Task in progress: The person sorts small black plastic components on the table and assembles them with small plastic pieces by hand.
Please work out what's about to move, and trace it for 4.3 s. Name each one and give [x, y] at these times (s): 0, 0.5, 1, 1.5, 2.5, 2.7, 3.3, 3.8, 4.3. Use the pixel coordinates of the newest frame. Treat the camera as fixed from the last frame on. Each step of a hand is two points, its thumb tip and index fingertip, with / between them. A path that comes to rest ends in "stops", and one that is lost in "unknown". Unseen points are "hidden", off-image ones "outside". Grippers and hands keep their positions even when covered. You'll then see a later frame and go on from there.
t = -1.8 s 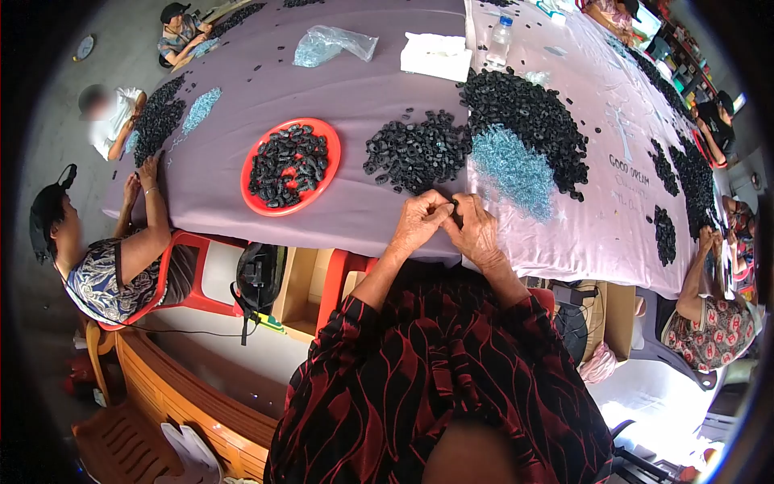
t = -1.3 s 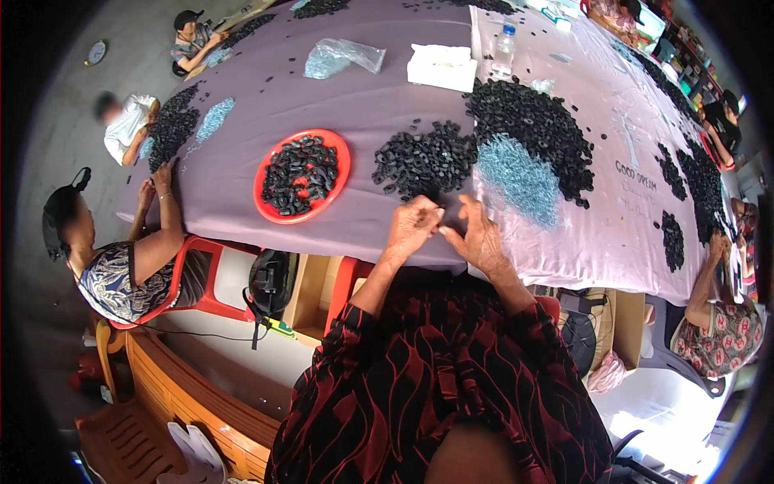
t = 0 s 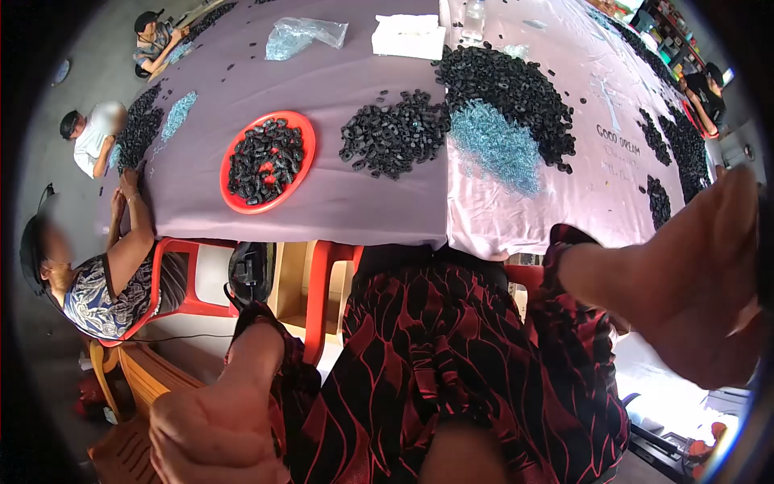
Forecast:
right hand: [715, 326]/[741, 195] [685, 282]/[694, 165] [726, 223]/[714, 97] unknown

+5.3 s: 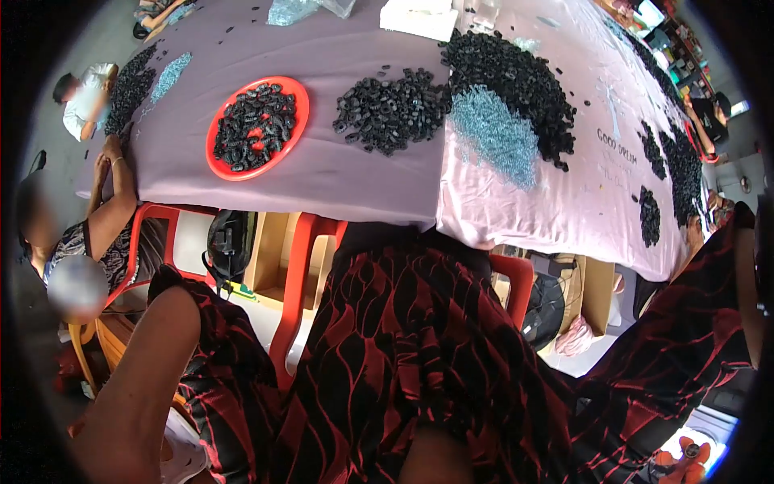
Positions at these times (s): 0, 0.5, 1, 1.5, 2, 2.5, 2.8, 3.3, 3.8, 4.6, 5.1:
small black plastic shell: hidden hidden hidden hidden hidden hidden [338, 134] [350, 147] [354, 149] stops
right hand: [697, 135]/[669, 99] [693, 114]/[665, 84] [577, 110]/[558, 94] [465, 160]/[469, 155] [472, 160]/[471, 147] [478, 159]/[477, 149] [480, 159]/[479, 143] [484, 156]/[480, 149] stops

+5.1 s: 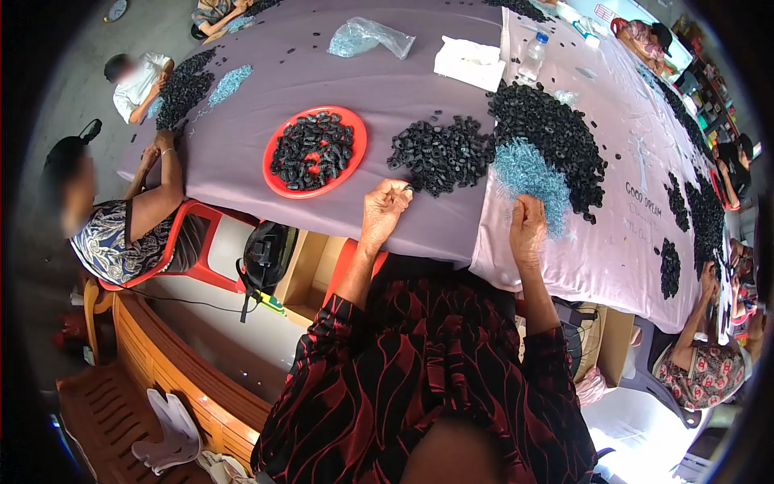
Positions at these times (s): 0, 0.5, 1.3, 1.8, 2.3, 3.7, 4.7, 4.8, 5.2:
small black plastic shell: [408, 186] [410, 188] [410, 188] [411, 188] [411, 188] [450, 211] [446, 214] [446, 214] [451, 219]
tiny translucent blue plastic piece: hidden hidden hidden hidden [517, 190] [455, 205] hidden hidden hidden
left hand: [410, 191]/[409, 189] [411, 192]/[410, 190] [411, 193]/[409, 189] [412, 193]/[411, 191] [412, 193]/[410, 192] [450, 217]/[450, 210] [447, 217]/[449, 215] [447, 217]/[449, 215] [450, 225]/[450, 223]
right hand: [521, 203]/[521, 199] [531, 203]/[527, 198] [507, 198]/[504, 194] [503, 193]/[503, 191] [521, 194]/[522, 188] [460, 208]/[458, 203] [458, 230]/[454, 212] [457, 230]/[455, 211] [476, 198]/[473, 192]

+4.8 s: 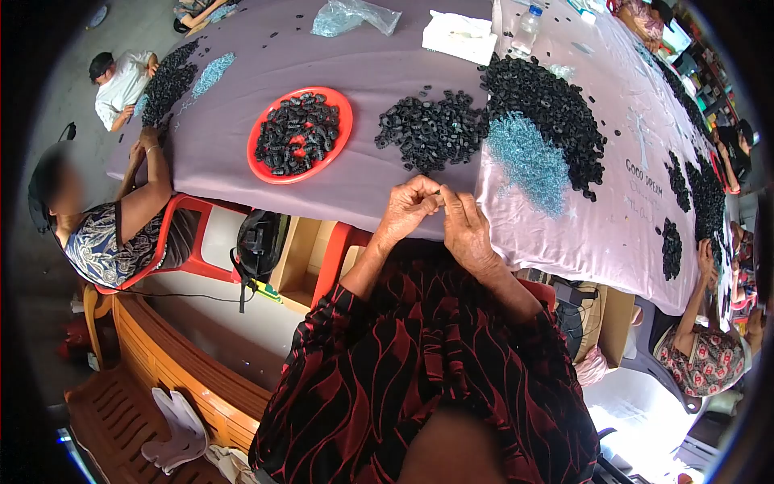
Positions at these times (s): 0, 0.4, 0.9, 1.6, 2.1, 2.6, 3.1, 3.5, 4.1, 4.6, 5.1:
small black plastic shell: [438, 194] [443, 198] [444, 197] [444, 197] [443, 191] [446, 196] [447, 196] [446, 198] [453, 206] [454, 206] [452, 199]
small black plastic shell: hidden hidden [454, 158] [478, 171] [456, 187] [452, 193] [453, 194] stops
left hand: [439, 196]/[441, 194] [443, 205]/[442, 202] [443, 204]/[442, 202] [444, 202]/[440, 202] [442, 197]/[442, 192] [444, 201]/[445, 197] [445, 201]/[446, 198] [446, 204]/[448, 200] [452, 209]/[455, 206] [453, 209]/[454, 205] [449, 204]/[445, 201]
right hand: [450, 210]/[447, 189] [469, 175]/[466, 169] [458, 162]/[460, 154] [483, 173]/[474, 166] [461, 189]/[456, 184] [457, 194]/[451, 186] [458, 193]/[453, 189] [457, 199]/[453, 200] [464, 207]/[466, 211] [464, 207]/[470, 207] [469, 206]/[464, 199]

